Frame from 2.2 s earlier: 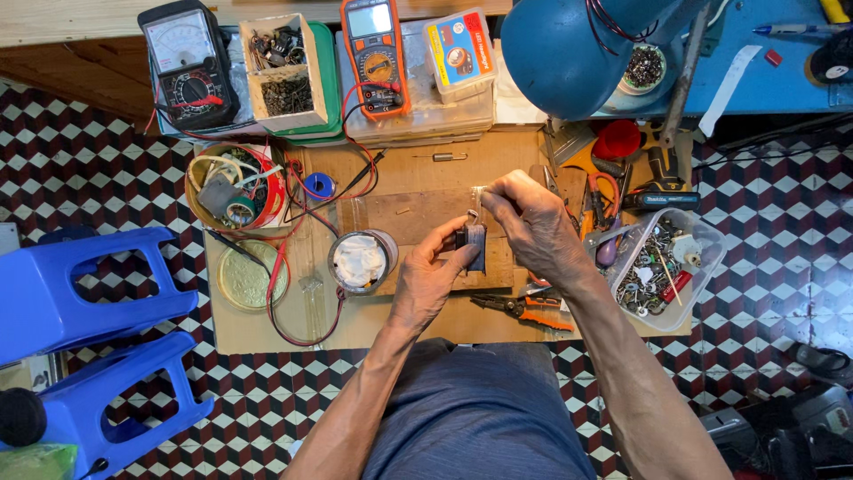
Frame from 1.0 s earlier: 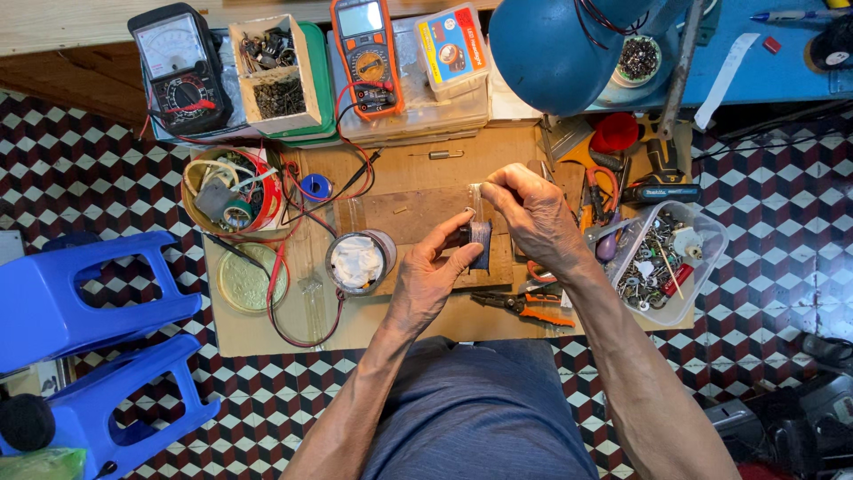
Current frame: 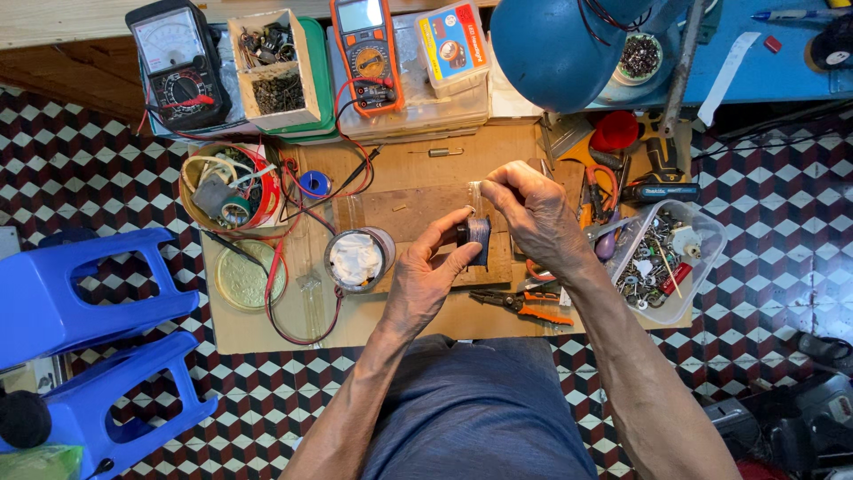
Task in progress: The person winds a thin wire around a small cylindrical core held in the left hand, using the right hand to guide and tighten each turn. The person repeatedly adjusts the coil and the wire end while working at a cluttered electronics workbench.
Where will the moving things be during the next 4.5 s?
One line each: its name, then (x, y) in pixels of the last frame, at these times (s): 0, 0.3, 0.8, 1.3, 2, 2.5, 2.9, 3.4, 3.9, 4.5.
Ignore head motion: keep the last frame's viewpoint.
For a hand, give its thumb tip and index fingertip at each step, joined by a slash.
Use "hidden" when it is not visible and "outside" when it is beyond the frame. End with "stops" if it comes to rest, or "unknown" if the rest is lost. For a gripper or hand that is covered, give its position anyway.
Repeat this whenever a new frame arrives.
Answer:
right hand: (487, 188)/(491, 192) (487, 193)/(488, 199) (486, 197)/(489, 201) (490, 197)/(495, 199) (489, 190)/(491, 197) (490, 200)/(489, 213) (495, 189)/(493, 202) (496, 179)/(495, 188) (489, 178)/(492, 187) (509, 190)/(510, 195)

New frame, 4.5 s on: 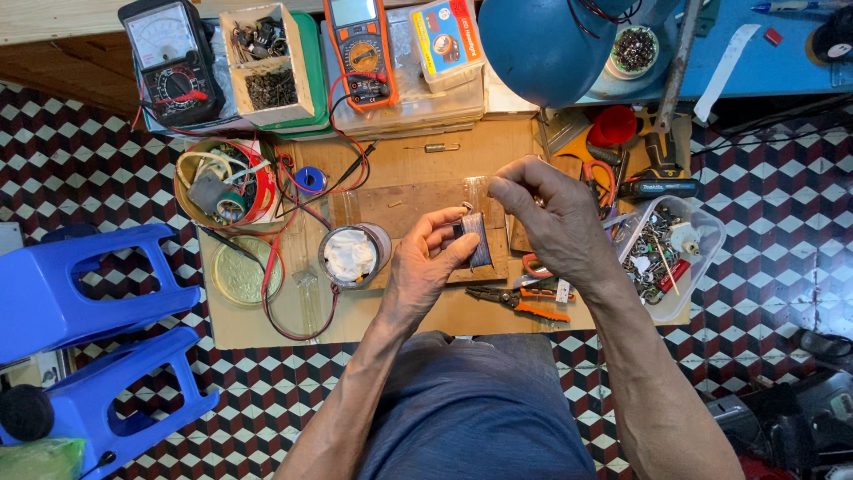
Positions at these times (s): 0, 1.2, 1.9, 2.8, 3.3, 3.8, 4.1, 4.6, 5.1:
small black bobbin wound with thin wire: (473, 239) (458, 227) (467, 231) (477, 229) (471, 222) (469, 213) (467, 211) (464, 210) (464, 241)
left hand: (471, 239)/(465, 211) (458, 235)/(447, 196) (465, 240)/(457, 198) (474, 239)/(467, 196) (465, 221)/(460, 193) (461, 212)/(455, 186) (461, 210)/(453, 182) (469, 216)/(454, 184) (464, 250)/(459, 210)
right hand: (496, 187)/(498, 193) (476, 208)/(483, 205) (474, 165)/(483, 171) (480, 181)/(480, 193) (489, 226)/(483, 235) (492, 248)/(487, 255) (492, 249)/(486, 255) (488, 251)/(484, 260) (476, 190)/(477, 201)

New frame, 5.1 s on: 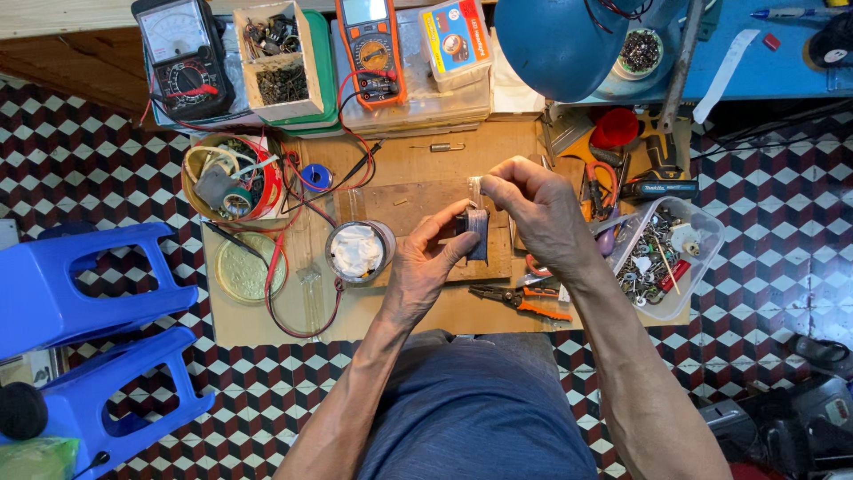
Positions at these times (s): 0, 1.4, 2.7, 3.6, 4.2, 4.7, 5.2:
small black bobbin wound with thin wire: (473, 233) (479, 228) (472, 210) (467, 233) (469, 241) (470, 240) (473, 234)
left hand: (473, 242)/(468, 204) (474, 230)/(472, 196) (469, 208)/(462, 180) (466, 240)/(458, 202) (469, 248)/(463, 209) (470, 247)/(465, 208) (469, 240)/(464, 205)
right hand: (487, 182)/(487, 194) (489, 204)/(484, 214) (495, 243)/(490, 252) (480, 184)/(480, 198) (477, 181)/(480, 192) (478, 180)/(483, 193) (476, 215)/(473, 227)

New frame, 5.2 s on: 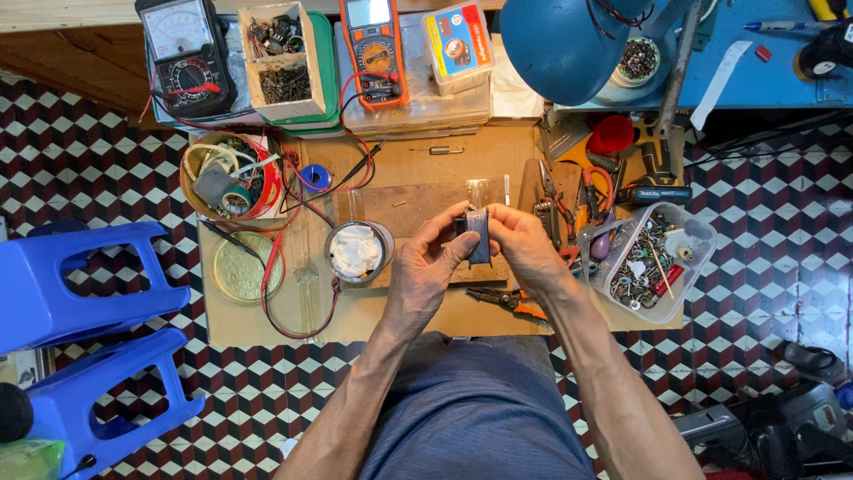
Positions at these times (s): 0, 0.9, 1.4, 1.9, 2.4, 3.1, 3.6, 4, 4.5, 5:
small black bobbin wound with thin wire: (475, 235) (486, 230) (486, 187) (506, 155) (518, 154) (495, 157) (498, 154) (520, 183) (513, 196) (508, 188)
left hand: (471, 240)/(465, 206) (487, 233)/(479, 205) (482, 179)/(475, 160) (500, 148)/(490, 132) (517, 150)/(501, 126) (494, 148)/(475, 128) (504, 151)/(478, 125) (521, 183)/(508, 153) (508, 200)/(501, 168) (502, 190)/(493, 155)
right hand: (477, 216)/(473, 229) (486, 256)/(480, 258) (515, 224)/(513, 236) (535, 191)/(533, 203) (545, 188)/(543, 197) (539, 215)/(537, 227) (547, 210)/(543, 221) (547, 149)/(549, 146) (534, 156)/(536, 152) (527, 149)/(532, 147)

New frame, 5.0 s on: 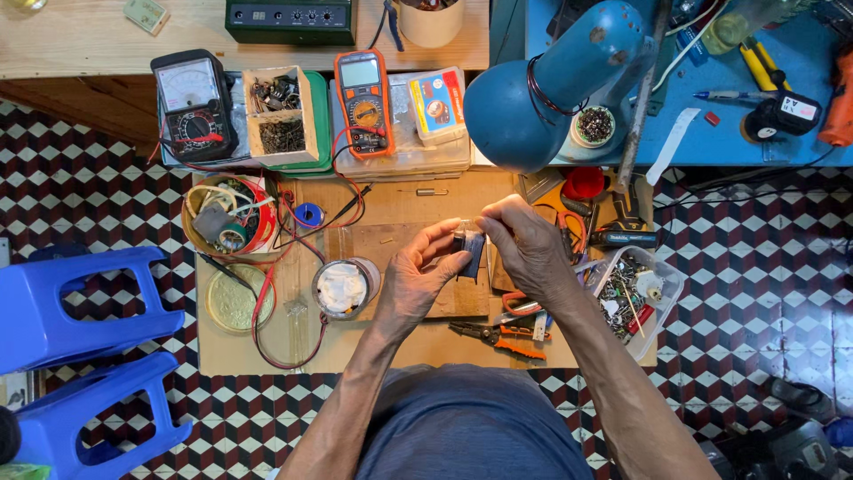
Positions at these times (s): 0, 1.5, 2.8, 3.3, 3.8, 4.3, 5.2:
small black bobbin wound with thin wire: (469, 253) (442, 221) (442, 221) (455, 252) (457, 259) stops
left hand: (463, 257)/(457, 222) (435, 218)/(424, 195) (438, 218)/(424, 193) (453, 254)/(448, 225) (454, 262)/(451, 232) stops
right hand: (484, 222)/(489, 220) (466, 265)/(466, 272) (464, 259)/(465, 265) (463, 218)/(470, 224) stops

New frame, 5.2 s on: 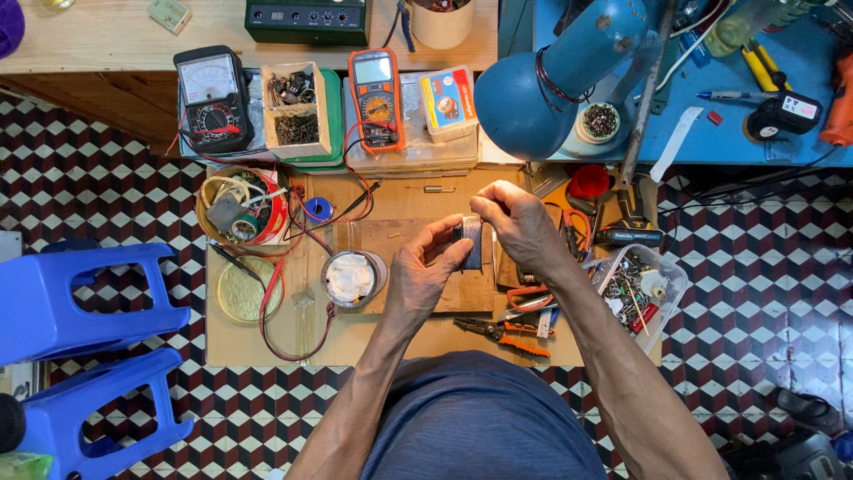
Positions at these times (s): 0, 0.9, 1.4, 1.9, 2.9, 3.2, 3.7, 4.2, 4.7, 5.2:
small black bobbin wound with thin wire: (469, 244) (454, 214) (451, 215) (455, 238) (462, 240) (449, 224) (448, 220) (447, 220) (455, 240) (451, 256)
left hand: (465, 245)/(461, 217) (448, 210)/(438, 188) (445, 212)/(435, 189) (454, 240)/(446, 212) (457, 245)/(453, 216) (441, 223)/(436, 200) (440, 218)/(435, 196) (440, 218)/(434, 197) (452, 240)/(445, 212) (446, 257)/(445, 226)
right hand: (475, 202)/(479, 210) (475, 254)/(474, 263) (473, 254)/(473, 263) (476, 212)/(475, 226) (470, 196)/(472, 209) (468, 235)/(465, 249) (466, 260)/(464, 269) (466, 257)/(462, 265) (463, 219)/(464, 236) (454, 223)/(462, 223)

